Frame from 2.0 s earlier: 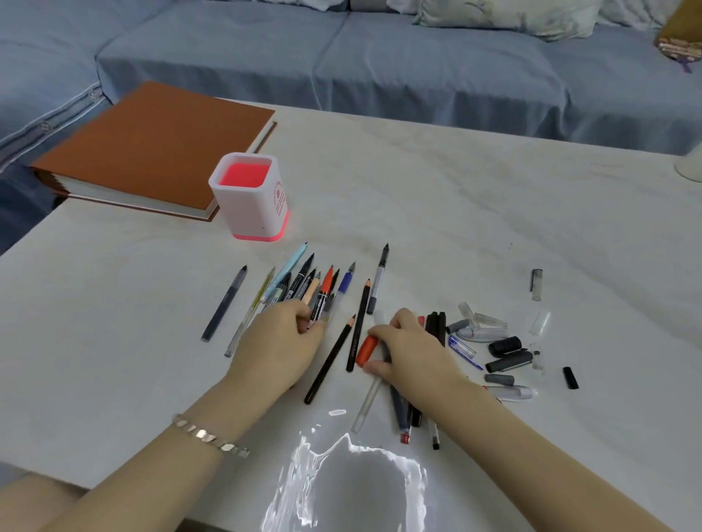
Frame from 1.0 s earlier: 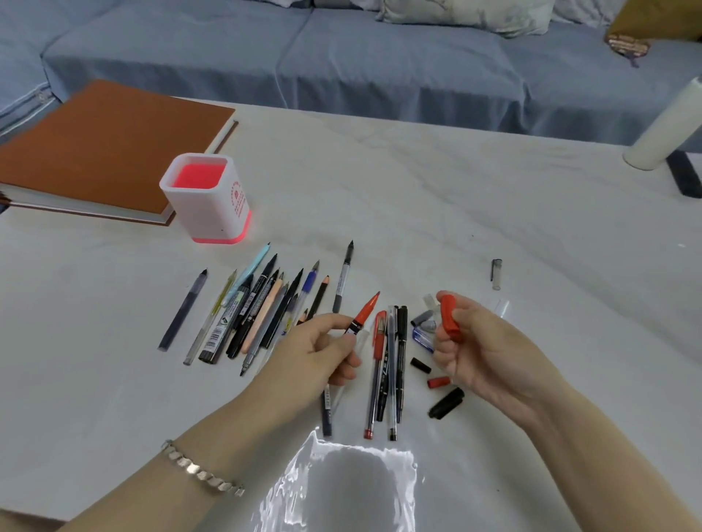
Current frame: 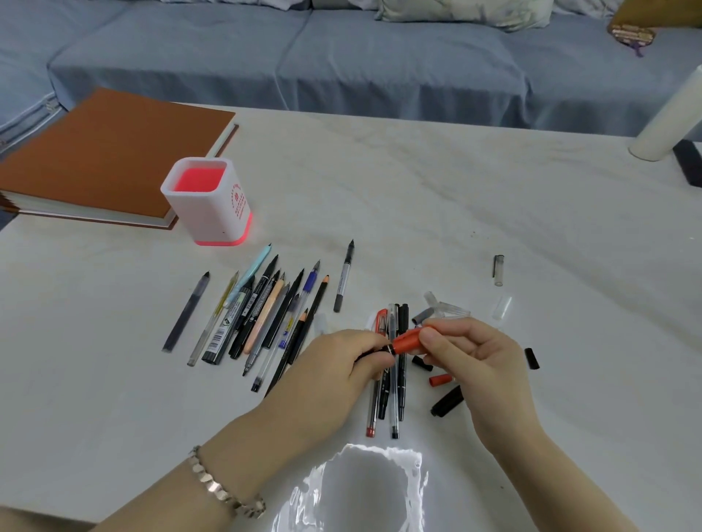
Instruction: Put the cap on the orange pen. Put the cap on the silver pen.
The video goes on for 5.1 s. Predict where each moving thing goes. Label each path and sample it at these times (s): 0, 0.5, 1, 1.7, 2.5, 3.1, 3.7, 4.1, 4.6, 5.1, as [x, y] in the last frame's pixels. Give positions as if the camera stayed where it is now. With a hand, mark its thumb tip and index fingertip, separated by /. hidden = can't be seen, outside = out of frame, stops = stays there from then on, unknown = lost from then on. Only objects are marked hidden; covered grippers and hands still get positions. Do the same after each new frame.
orange double-ended marker: [371, 353] [398, 322] [329, 301] [324, 314] [383, 349] [396, 362] [416, 304] [380, 345] [372, 354] [372, 354]
large orange cap: [410, 341] [435, 306] [287, 280] [270, 307] hidden hidden [391, 281] [370, 316] [379, 311] [379, 311]
small orange cap: [440, 380] [440, 380] [438, 370] [416, 326] [429, 341] [435, 361] [402, 379] [384, 389] [363, 401] [363, 401]
dark gel pen with frosted cap: [328, 392] [328, 392] [328, 392] [328, 392] [328, 392] [325, 385] [323, 381] [325, 343] [342, 375] [342, 375]
left hand: [399, 348]/[396, 365] [417, 319]/[431, 323] [321, 281]/[326, 276] [307, 298]/[309, 296] [364, 347]/[374, 365] [374, 359]/[368, 353] [330, 335]/[323, 332] [328, 347]/[329, 332] [342, 282]/[342, 279] [343, 274]/[341, 281]
right hand: [419, 332]/[421, 326] [438, 307]/[433, 289] [425, 359]/[417, 354] [402, 332]/[395, 321] [431, 326]/[444, 362] [435, 342]/[451, 388] [441, 326]/[434, 347] [380, 352]/[368, 332] [410, 341]/[393, 334] [486, 324]/[471, 319]

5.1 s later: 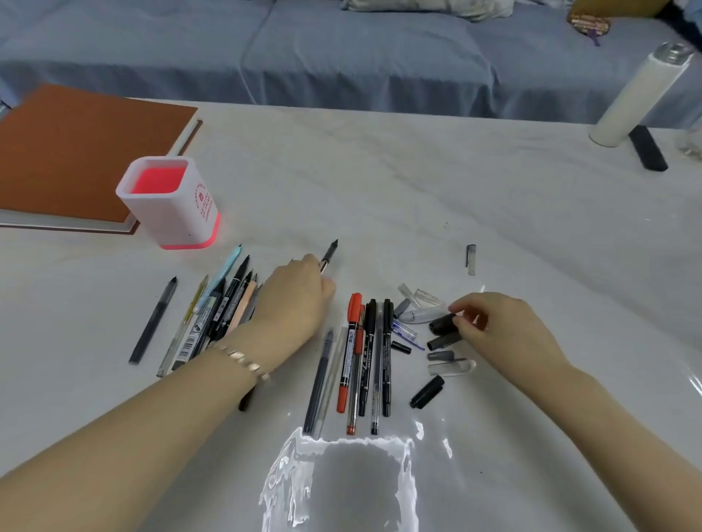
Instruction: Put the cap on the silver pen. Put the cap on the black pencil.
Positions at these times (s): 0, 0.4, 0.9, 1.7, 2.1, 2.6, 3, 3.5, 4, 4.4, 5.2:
silver pen: [322, 265] [334, 309] [341, 347] [346, 351] [349, 355] [353, 360] [362, 337] [370, 352] [349, 353] stops
long dark gray cap: [444, 341] [445, 340] [447, 346] [440, 330] [432, 343] [401, 352] [415, 329] [377, 310] [352, 314] stops
black pencil: [286, 303] [286, 303] [286, 303] [286, 303] [286, 303] [286, 303] [286, 303] [299, 305] [301, 312] [308, 329] [352, 351]
clear pencil cap: [407, 293] [407, 293] [407, 293] [407, 293] [407, 293] [407, 293] [407, 293] [407, 293] [404, 290] [399, 285] [423, 326]
left hand: [316, 272]/[314, 280] [329, 312]/[332, 324] [343, 351]/[345, 349] [356, 354]/[359, 350] [368, 362]/[369, 359] [374, 362]/[377, 365] [314, 331]/[323, 336] [291, 312]/[289, 315] [299, 310]/[309, 309] [315, 329]/[328, 317] [358, 358]/[374, 343]
right hand: [460, 314]/[446, 310] [449, 340]/[433, 322] [441, 339]/[439, 326] [433, 323]/[425, 321] [406, 337]/[395, 328] [375, 363]/[370, 341] [391, 333]/[394, 327] [366, 311]/[374, 320] [404, 278]/[412, 281] [395, 276]/[398, 289] [411, 320]/[394, 320]

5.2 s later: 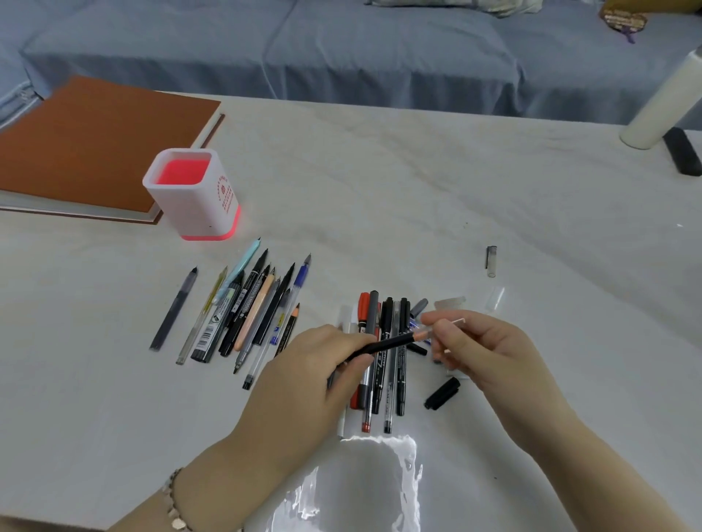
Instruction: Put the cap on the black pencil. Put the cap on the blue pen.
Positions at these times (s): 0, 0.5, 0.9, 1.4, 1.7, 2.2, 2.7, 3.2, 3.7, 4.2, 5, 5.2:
black pencil: [373, 348] [380, 351] [373, 357] [351, 358] stops
black pencil: [287, 331] [287, 331] [295, 340] [308, 339] [320, 337] [339, 336] [354, 342] [362, 347] [378, 347] [391, 353] [380, 354] [380, 354]
clear pencil cap: [444, 326] [422, 334] [389, 301] [356, 301] stops
clear pencil cap: [450, 303] [450, 303] [450, 303] [450, 303] [446, 308] [447, 307] [432, 313] [417, 326] [422, 322] [397, 306] [383, 301] [383, 301]
blue-grip pen: [292, 299] [292, 299] [292, 299] [292, 299] [292, 299] [292, 299] [292, 299] [292, 299] [292, 299] [293, 288] [337, 302] [336, 307]
left hand: [377, 355]/[393, 341] [364, 338]/[377, 352] [293, 353]/[297, 342] [309, 334]/[318, 329] [328, 328]/[343, 321] [348, 330]/[366, 326] [361, 343]/[381, 334] [368, 353]/[385, 338] [369, 348]/[393, 344] [290, 325]/[299, 313] [329, 307]/[332, 299] [323, 313]/[331, 314]
right hand: [431, 320]/[414, 319] [425, 328]/[417, 327] [380, 294]/[377, 291] [456, 301]/[438, 291] [463, 300]/[451, 297] [456, 298]/[451, 294] [452, 304]/[443, 299] [432, 315]/[423, 307] [410, 322]/[406, 312] [391, 298]/[392, 295] [436, 334]/[432, 332] [420, 327]/[413, 328]

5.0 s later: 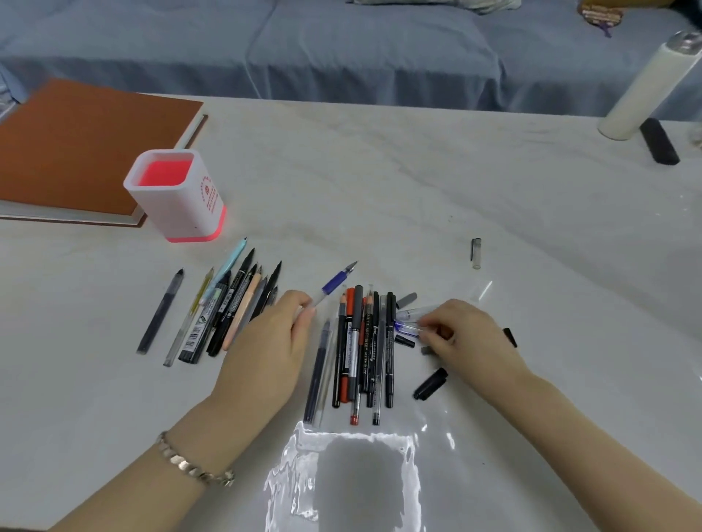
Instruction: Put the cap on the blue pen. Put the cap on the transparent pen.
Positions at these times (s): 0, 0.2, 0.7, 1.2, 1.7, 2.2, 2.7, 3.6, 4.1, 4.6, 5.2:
blue-grip pen: [320, 296] [319, 301] [330, 322] [347, 339] [372, 330] [382, 330] [360, 364] stops
clear cap with blue clip: [409, 329] [399, 324] [427, 298] [416, 296] [417, 298] [401, 278] [361, 307] stops
transparent pen: [251, 334] [251, 334] [251, 334] [251, 334] [251, 334] [261, 312] [294, 318] [369, 326] [355, 334] stops
clear pen cap: [479, 323] [479, 323] hidden hidden hidden hidden hidden [468, 301] [456, 315] [429, 286] [410, 305]
left hand: [314, 303]/[317, 295] [308, 309]/[317, 309] [322, 330]/[331, 335] [335, 347]/[348, 351] [353, 335]/[364, 351] [240, 398]/[252, 373] [286, 327]/[293, 323] [362, 331]/[371, 339] [354, 341]/[363, 342] [347, 344]/[358, 349] [350, 347]/[359, 349]
right hand: [423, 326]/[419, 324] [407, 320]/[401, 322] [418, 292]/[414, 276] [410, 285]/[415, 275] [409, 294]/[408, 274] [390, 276]/[397, 255] [440, 331]/[427, 326] [461, 311]/[464, 298] [445, 329]/[452, 303] [425, 284]/[421, 273] [404, 304]/[392, 303]

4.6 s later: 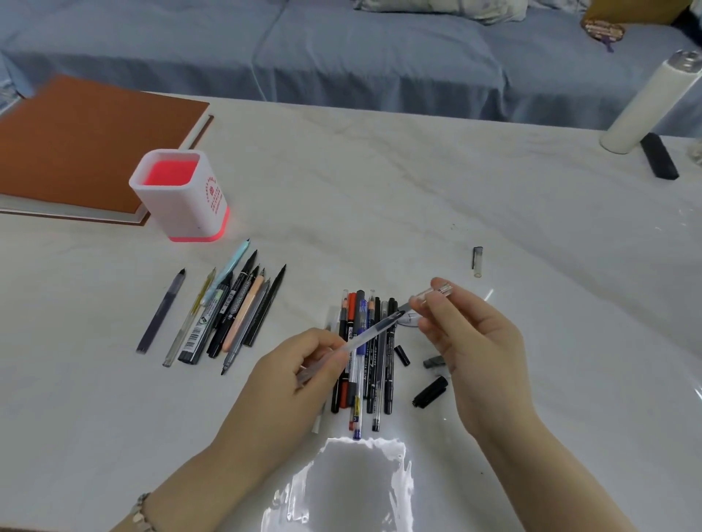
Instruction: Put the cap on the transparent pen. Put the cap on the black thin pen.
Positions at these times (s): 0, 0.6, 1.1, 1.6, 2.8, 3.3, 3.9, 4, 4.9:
transparent pen: [354, 343] [358, 345] [379, 331] [366, 320] [381, 363] stops
clear pen cap: [432, 294] [413, 312] [432, 307] [418, 286] [382, 313] [382, 313] hidden hidden hidden
thin black pen with gold lettering: [265, 306] [265, 306] [265, 306] [265, 306] [316, 302] [339, 318] [359, 321] [356, 323] [351, 325]
black cap with clip: [430, 392] [430, 392] [430, 392] [430, 392] [430, 392] [430, 392] [426, 389] [443, 367] [441, 330]
left hand: [349, 350]/[360, 354] [352, 353]/[361, 355] [370, 339]/[370, 335] [361, 343]/[359, 336] [296, 311]/[308, 318] [326, 321]/[329, 341] [345, 324]/[346, 343] [341, 325]/[343, 344] [340, 335]/[347, 352]
right hand: [428, 291]/[424, 280] [407, 311]/[395, 309] [429, 309]/[404, 306] [409, 297]/[386, 301] [485, 346]/[464, 338] [459, 339]/[452, 318] [435, 404]/[434, 392] [447, 381]/[451, 371] [429, 340]/[431, 319]

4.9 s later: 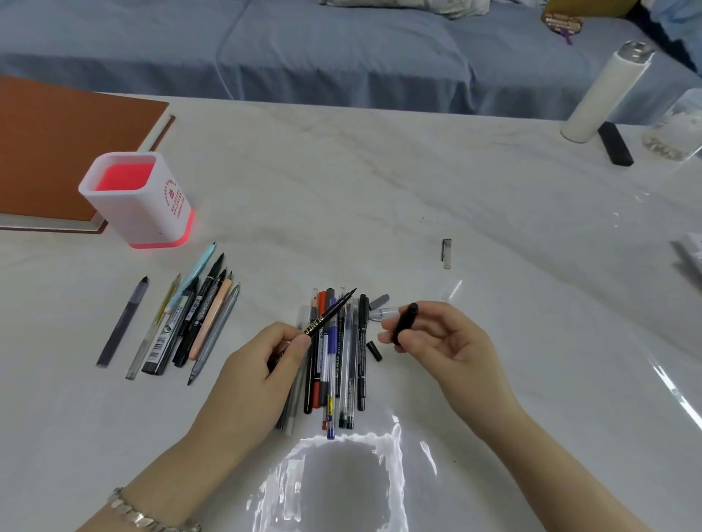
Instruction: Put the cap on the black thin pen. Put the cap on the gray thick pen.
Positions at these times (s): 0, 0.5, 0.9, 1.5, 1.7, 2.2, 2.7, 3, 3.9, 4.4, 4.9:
blue-grip pen: [331, 369] [331, 369] [331, 369] [331, 369] [331, 369] [304, 327] [334, 384] stops
clear cap with blue clip: [331, 311] [331, 311] [331, 311] [324, 308] [321, 307] [316, 305] [345, 326] stops
thin black pen with gold lettering: [316, 325] [339, 356] [341, 360] [344, 312] [342, 310] [297, 302] [226, 297] [243, 337] [266, 378] stops
black cap with clip: [405, 324] [411, 320] [406, 326] [433, 320] [439, 319] [437, 327] [437, 327] [437, 327] [437, 327] [437, 327] hidden
small black cap: [478, 334] [478, 334] [478, 334] [470, 309] [472, 317] [477, 335] [477, 335] [477, 335] [472, 330] [469, 328] [433, 318]
thick gray pen: [214, 335] [214, 335] [214, 335] [214, 335] [214, 335] [214, 335] [214, 335] [214, 335] [284, 302] [329, 313] [344, 320]
left hand: [306, 335]/[315, 352] [334, 363]/[341, 376] [338, 360]/[342, 377] [375, 339]/[326, 325] [369, 340]/[322, 311] [315, 326]/[295, 321] [229, 310]/[234, 331] [250, 338]/[253, 335] [287, 307]/[283, 314] [326, 323]/[331, 305] [340, 335]/[348, 321]
right hand: [394, 334]/[394, 313] [403, 321]/[390, 315] [377, 339]/[370, 332] [458, 314]/[463, 298] [436, 319]/[441, 293] [358, 358]/[353, 347] [356, 335]/[349, 323] [348, 334]/[347, 321] [471, 326]/[462, 314] [466, 327]/[457, 314] [425, 325]/[423, 306]

